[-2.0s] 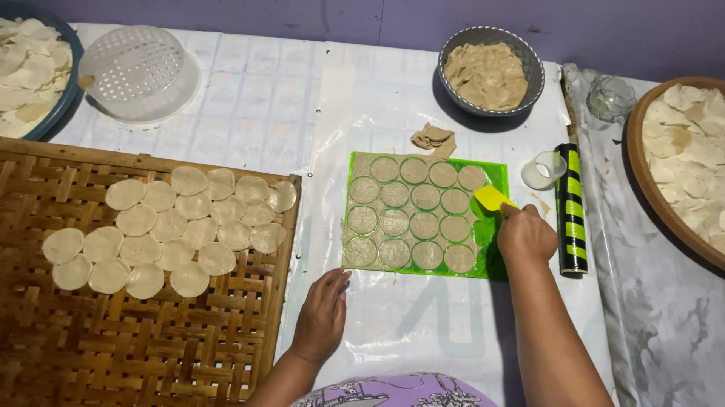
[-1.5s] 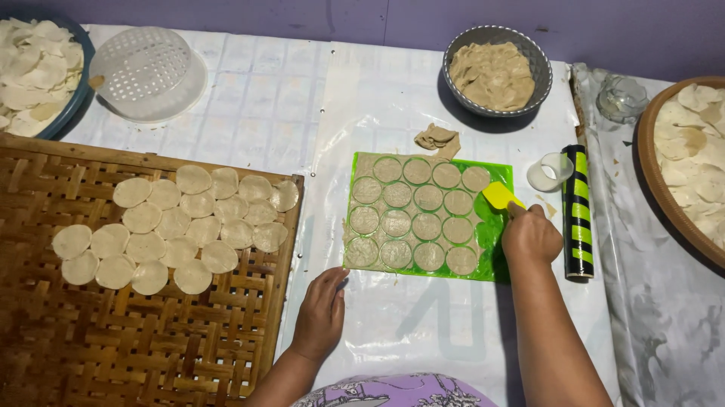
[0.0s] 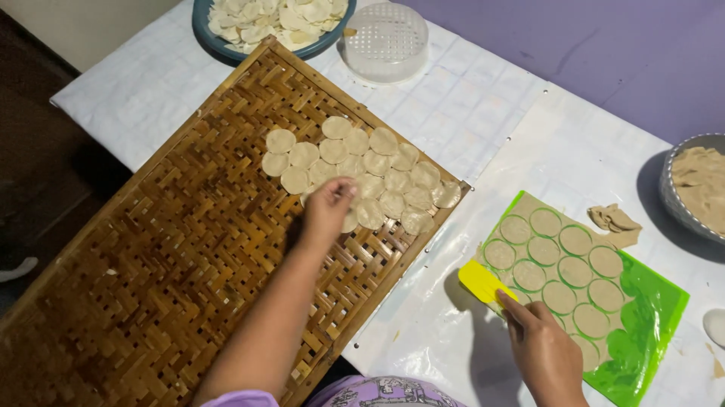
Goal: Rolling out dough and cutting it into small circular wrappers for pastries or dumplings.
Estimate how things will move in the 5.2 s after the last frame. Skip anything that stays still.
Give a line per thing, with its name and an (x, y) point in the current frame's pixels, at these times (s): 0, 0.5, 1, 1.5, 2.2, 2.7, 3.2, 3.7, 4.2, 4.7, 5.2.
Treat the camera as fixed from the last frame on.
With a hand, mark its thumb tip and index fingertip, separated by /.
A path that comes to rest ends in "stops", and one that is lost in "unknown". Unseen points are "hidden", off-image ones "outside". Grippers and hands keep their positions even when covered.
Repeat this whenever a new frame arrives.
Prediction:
yellow plastic spatula: (488, 286) (493, 289) (495, 288) (528, 298) (628, 338) (648, 305) (654, 379) (625, 359) (666, 235) (649, 268) (637, 332)
round dough wrapper: (349, 190) (315, 138) (308, 134) (329, 126) stops
left hand: (351, 194)/(353, 186) (312, 133)/(317, 132) (297, 126)/(306, 117) (382, 206)/(396, 180) (456, 310)/(473, 299) stops
right hand: (508, 321)/(503, 301) (514, 325)/(509, 303) (516, 324)/(510, 302) (541, 339)/(542, 314) (637, 371)/(635, 358) (653, 333)/(651, 319) outside/(665, 401) (635, 394)/(632, 375) (669, 273)/(679, 245) (656, 300)/(661, 279) (637, 355)/(650, 347)

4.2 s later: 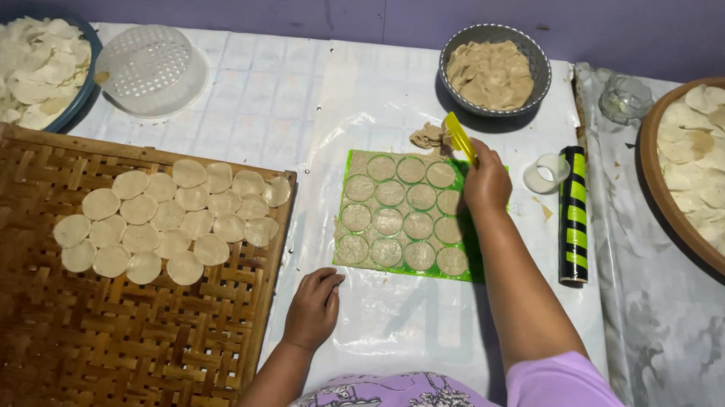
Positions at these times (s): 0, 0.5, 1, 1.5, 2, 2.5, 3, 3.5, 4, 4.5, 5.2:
yellow plastic spatula: (460, 138) (465, 169) (481, 224) (474, 220) (430, 220) (350, 262) (335, 270) (360, 263) (356, 262) (465, 213) (452, 184)
round dough wrapper: (450, 201) (450, 201) (450, 201) (450, 201) (413, 210) (324, 258) (100, 233) (105, 177) (95, 179) (89, 173) (89, 173)
left hand: (335, 293)/(342, 278) (334, 291)/(341, 276) (334, 293)/(342, 279) (333, 289)/(342, 280) (311, 247)/(333, 247) (312, 258)/(314, 252) (95, 234)/(95, 230) (88, 173)/(91, 169) (80, 175)/(44, 157) (301, 261)/(304, 237) (325, 275)/(330, 258)
right hand: (476, 167)/(472, 142) (479, 193)/(477, 173) (488, 243)/(495, 231) (483, 238)/(483, 227) (447, 247)/(443, 225) (372, 281)/(367, 263) (353, 290)/(352, 271) (379, 286)/(373, 265) (374, 287)/(372, 265) (469, 229)/(480, 219) (460, 206)/(465, 193)

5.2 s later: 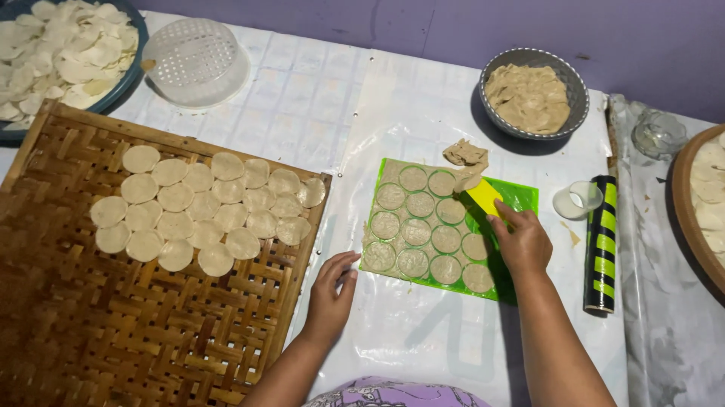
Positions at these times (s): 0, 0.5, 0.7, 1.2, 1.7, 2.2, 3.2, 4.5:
yellow plastic spatula: (485, 197) (375, 263) (356, 260) (376, 252) (383, 251) (391, 249) (497, 263) (381, 269)
round dough wrapper: (468, 181) (351, 256) (325, 247) (103, 189) (136, 170) (120, 180) (115, 175) (115, 175)
round dough wrapper: (476, 246) (476, 246) (476, 246) (476, 246) (476, 246) (476, 246) (476, 246) (266, 251)
left hand: (355, 276)/(360, 260) (341, 251)/(346, 247) (320, 248)/(319, 243) (92, 194)/(90, 185) (117, 170)/(119, 167) (131, 168)/(90, 156) (362, 280)/(356, 258) (256, 260)/(257, 252)
right hand: (491, 219)/(498, 207) (397, 283)/(387, 262) (374, 279)/(373, 260) (392, 273)/(390, 252) (398, 273)/(395, 253) (405, 273)/(404, 254) (508, 281)/(508, 270) (396, 292)/(396, 271)

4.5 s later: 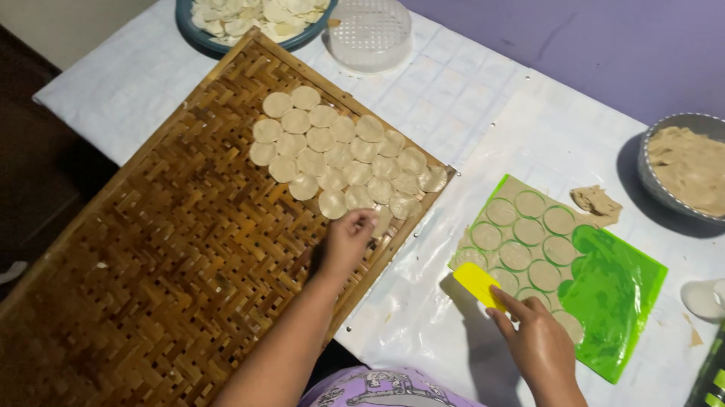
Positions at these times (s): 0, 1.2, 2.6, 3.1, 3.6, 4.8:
yellow plastic spatula: (481, 286) (487, 284) (601, 257) (611, 240) (611, 213) (597, 364)
round dough wrapper: (378, 220) (252, 111) stops
left hand: (375, 225)/(376, 218) (248, 118)/(218, 97) (444, 282)/(452, 260) (446, 282)/(454, 260) (446, 283)/(453, 260) (439, 281)/(448, 262)
right hand: (490, 315)/(496, 295) (495, 312)/(501, 295) (599, 277)/(609, 268) (613, 258)/(619, 250) (639, 221)/(626, 233) (606, 386)/(617, 370)

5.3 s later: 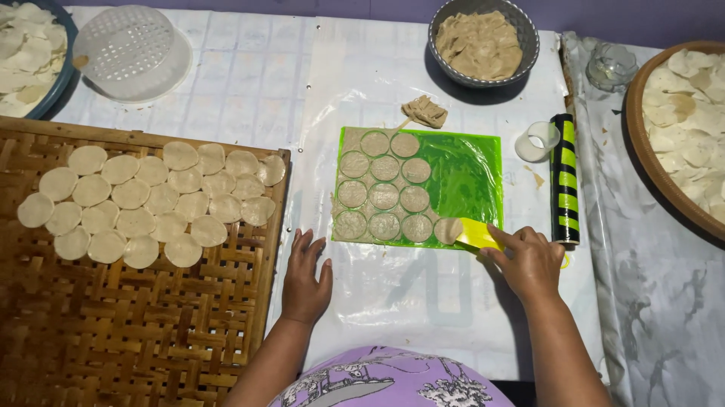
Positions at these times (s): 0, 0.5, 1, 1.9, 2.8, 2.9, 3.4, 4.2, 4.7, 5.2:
yellow plastic spatula: (478, 235) (405, 254) (389, 247) (409, 243) (446, 187) (446, 185) (425, 178) (354, 243) (357, 247) (418, 217)
round dough wrapper: (449, 231) (370, 261) (284, 254) (245, 234) stops
round dough wrapper: (416, 170) (416, 170) (416, 170) (416, 170) (416, 170) (416, 170) (402, 170) (274, 260) (229, 259) (219, 261)
left hand: (328, 260)/(324, 239) (358, 238)/(378, 241) (282, 253)/(282, 246) (235, 236)/(213, 207) (331, 272)/(334, 252) (330, 271)/(331, 252) (310, 257)/(312, 243) (270, 267)/(274, 258) (218, 263)/(216, 253) (215, 261)/(193, 250)
right hand: (486, 251)/(489, 229) (422, 276)/(416, 244) (400, 266)/(404, 238) (423, 261)/(427, 234) (455, 200)/(460, 184) (453, 198)/(460, 182) (433, 196)/(437, 174) (365, 259)/(368, 231) (367, 264)/(369, 236) (429, 237)/(436, 211)

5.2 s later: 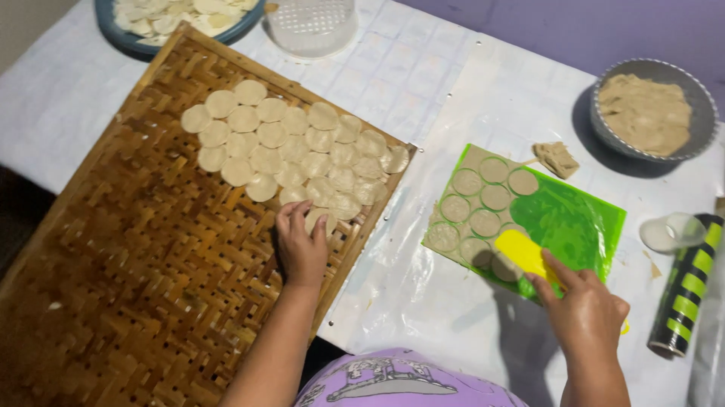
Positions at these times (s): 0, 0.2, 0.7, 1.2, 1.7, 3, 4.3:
yellow plastic spatula: (526, 256) (569, 274) (552, 277) (568, 203) (539, 164) (508, 150) (582, 199)
left hand: (324, 220)/(311, 203) (373, 240)/(371, 226) (419, 268)/(422, 258) stops
right hand: (532, 280)/(547, 258) (571, 293)/(591, 279) (556, 296)/(567, 281) (570, 224)/(587, 210) (549, 182)/(557, 164) (523, 164)/(519, 142) (586, 206)/(603, 202)

